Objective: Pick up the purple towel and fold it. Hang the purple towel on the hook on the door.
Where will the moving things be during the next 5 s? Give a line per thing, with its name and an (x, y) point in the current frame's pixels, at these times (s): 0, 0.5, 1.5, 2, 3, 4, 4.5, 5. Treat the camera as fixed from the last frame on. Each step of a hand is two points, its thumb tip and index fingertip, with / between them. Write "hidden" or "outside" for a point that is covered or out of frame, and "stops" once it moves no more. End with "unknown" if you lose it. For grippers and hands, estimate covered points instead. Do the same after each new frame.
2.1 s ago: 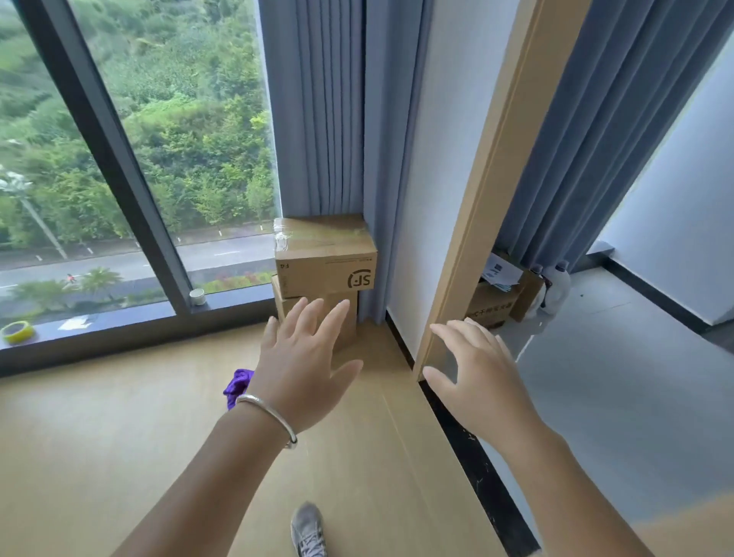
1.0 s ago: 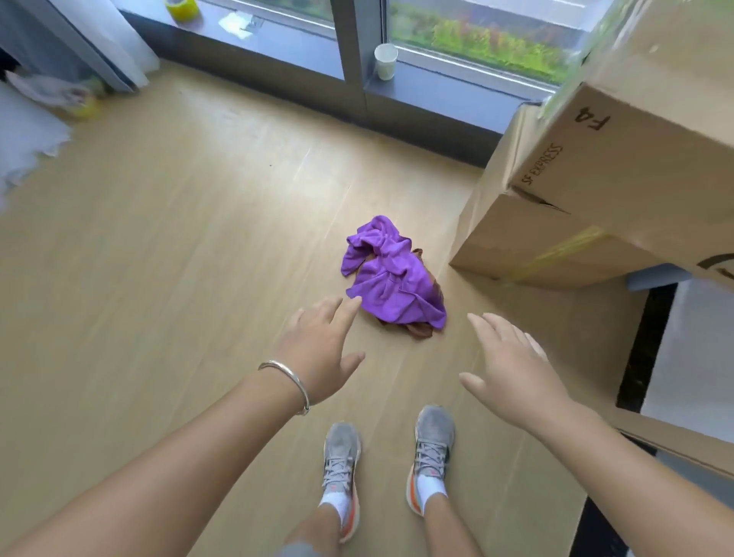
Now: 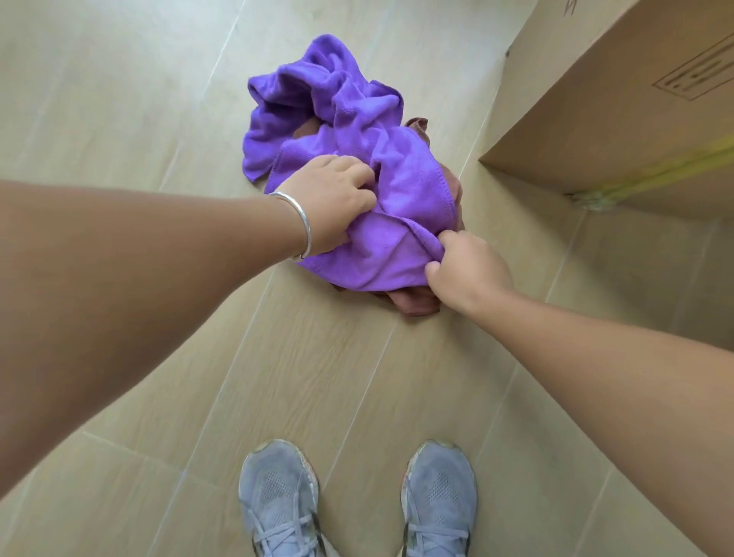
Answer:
purple towel: (361, 178) (184, 60) hidden hidden outside outside outside hidden
left hand: (345, 223)/(361, 200) (148, 238)/(163, 227) unknown
right hand: (438, 261)/(442, 258) (463, 201)/(443, 188) unknown

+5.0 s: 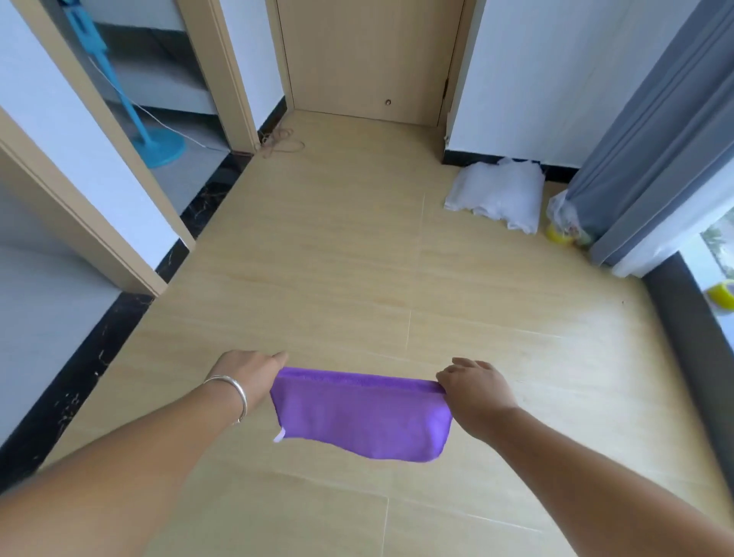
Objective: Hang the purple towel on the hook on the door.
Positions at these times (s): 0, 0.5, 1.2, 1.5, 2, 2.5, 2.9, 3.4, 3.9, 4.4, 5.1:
purple towel: (361, 411) (385, 167) hidden hidden hidden hidden hidden outside outside outside outside
left hand: (244, 380)/(272, 366) (140, 57)/(168, 87) unknown
right hand: (454, 382)/(438, 378) (621, 79)/(575, 106) unknown

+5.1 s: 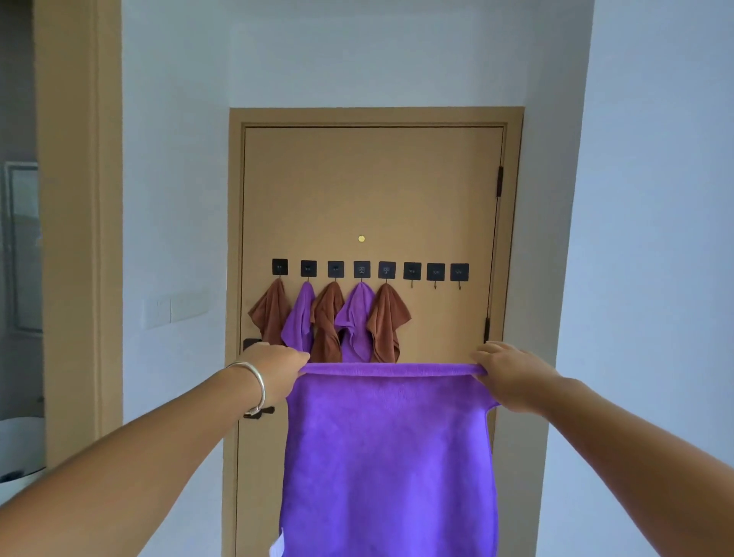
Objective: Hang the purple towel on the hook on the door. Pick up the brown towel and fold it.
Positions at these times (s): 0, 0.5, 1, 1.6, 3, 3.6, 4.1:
purple towel: (390, 459) (429, 358) (418, 328) (388, 290) (414, 297) (385, 281) (385, 281)
left hand: (299, 366)/(296, 373) (345, 319)/(345, 322) (361, 301)/(370, 304) (375, 293)/(383, 296) (398, 291)/(399, 293) (448, 288)/(452, 278) (504, 308)/(516, 287)
right hand: (472, 363)/(468, 363) (467, 319)/(464, 323) (458, 305)/(453, 313) (445, 292)/(432, 294) (433, 309)/(428, 310) (485, 295)/(484, 287) (542, 316)/(543, 307)

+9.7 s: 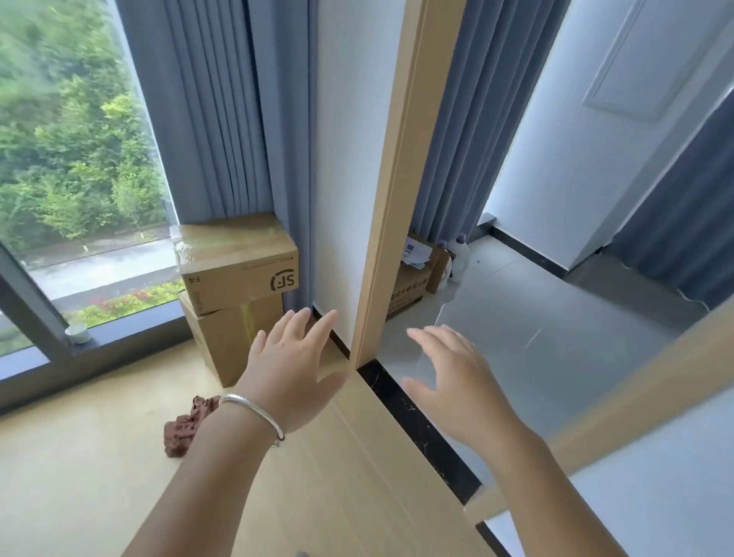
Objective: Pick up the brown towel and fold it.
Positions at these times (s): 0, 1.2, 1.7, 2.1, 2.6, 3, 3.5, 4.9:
brown towel: (193, 423) (193, 423) (193, 423) (211, 427) (207, 425) (135, 421) outside outside
brown towel: hidden (177, 438) (177, 438) (177, 438) (177, 438) (167, 472) (150, 481) (150, 481)
left hand: (347, 360)/(333, 299) (200, 362)/(174, 358) (205, 416)/(185, 418) (212, 435)/(203, 439) (205, 439)/(187, 443) (107, 427)/(87, 432) outside outside
right hand: (407, 370)/(408, 323) (226, 345)/(211, 331) (221, 395)/(203, 389) (217, 424)/(199, 423) (184, 418)/(190, 414) (65, 424)/(73, 423) outside outside

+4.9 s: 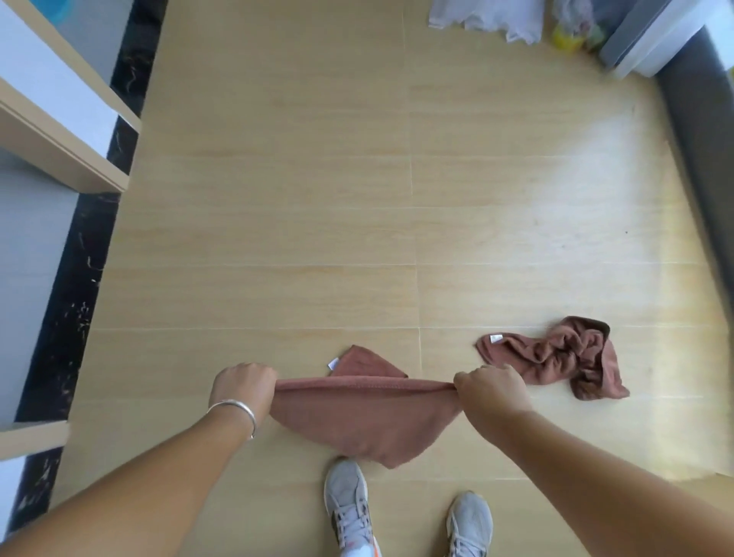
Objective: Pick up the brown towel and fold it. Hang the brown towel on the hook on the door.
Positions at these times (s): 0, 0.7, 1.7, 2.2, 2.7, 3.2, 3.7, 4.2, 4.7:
brown towel: (365, 413) (307, 94) (348, 345) (354, 340) (355, 336) (356, 337) (357, 343) (351, 289) outside
left hand: (252, 386)/(264, 386) (97, 20)/(158, 28) (273, 428)/(293, 420) (293, 306)/(293, 302) (343, 387)/(338, 361) (308, 397)/(321, 373) (288, 365)/(302, 355) (220, 265)/(243, 257) outside
right hand: (477, 387)/(463, 382) (513, 10)/(481, 22) (428, 399)/(424, 402) (405, 285)/(405, 280) (385, 377)/(387, 350) (396, 390)/(392, 366) (416, 364)/(413, 363) (439, 268)/(440, 258) outside

